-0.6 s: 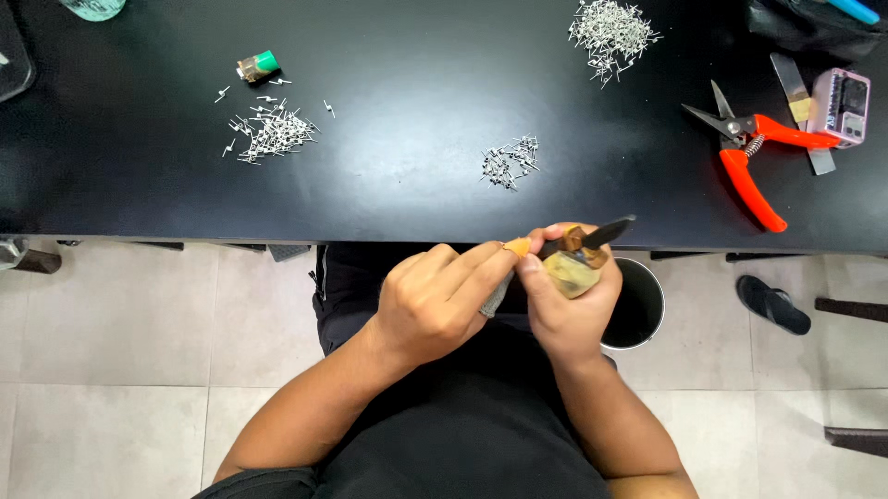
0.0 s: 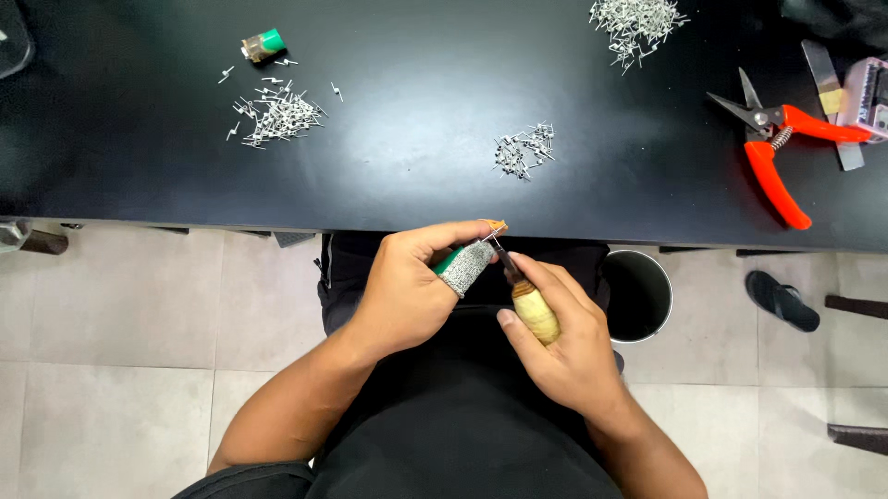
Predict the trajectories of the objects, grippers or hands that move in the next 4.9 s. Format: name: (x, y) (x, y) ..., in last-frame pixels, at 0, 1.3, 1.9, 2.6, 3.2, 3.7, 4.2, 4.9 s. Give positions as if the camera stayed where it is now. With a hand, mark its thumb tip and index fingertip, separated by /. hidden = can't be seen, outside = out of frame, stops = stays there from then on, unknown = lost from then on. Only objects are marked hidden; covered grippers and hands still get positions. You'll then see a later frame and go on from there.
green-handled needle tool: (450, 259) hidden (451, 259) (454, 276) (456, 289) (447, 276) hidden hidden
yellow-handled pliers: hidden hidden hidden hidden hidden hidden (583, 335) (550, 345)
small silver metal pin: (493, 234) (497, 234) (498, 239) (486, 234) hidden hidden (470, 357) (465, 359)
left hand: (492, 253)/(500, 226) (466, 249)/(494, 235) (469, 265)/(500, 245) (464, 247)/(490, 242) (474, 254)/(484, 252) (475, 249)/(475, 239) (460, 353)/(443, 353) (454, 351)/(447, 362)
right hand: (502, 312)/(511, 256) (507, 308)/(510, 257) (511, 314)/(514, 260) (511, 313)/(512, 257) (506, 318)/(503, 265) (523, 296)/(514, 258) (565, 334)/(547, 338) (543, 346)/(524, 338)

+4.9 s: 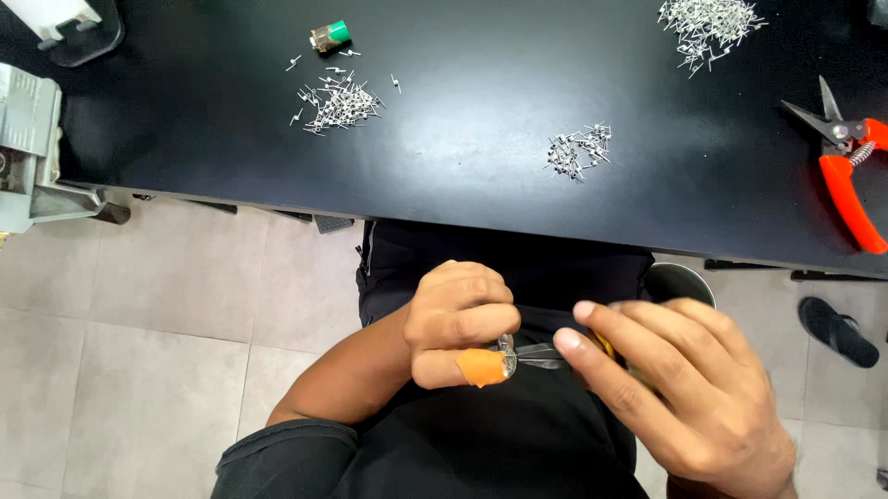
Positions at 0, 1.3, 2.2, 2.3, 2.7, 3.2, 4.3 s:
knife with yellow taped handle: hidden (674, 121) (656, 148) (683, 120) (623, 129) (670, 101) (652, 261)
green-handled needle tool: hidden (319, 134) (371, 140) (374, 139) (417, 167) (475, 210) (535, 275)
left hand: (499, 343)/(490, 353) (348, 105)/(326, 80) (396, 126)/(385, 90) (402, 129)/(389, 90) (447, 156)/(445, 126) (514, 205)/(518, 179) (553, 275)/(579, 264)
right hand: (589, 347)/(570, 337) (643, 153)/(653, 110) (625, 177)/(620, 133) (639, 157)/(648, 107) (613, 157)/(614, 120) (614, 142)/(632, 100) (581, 266)/(613, 241)

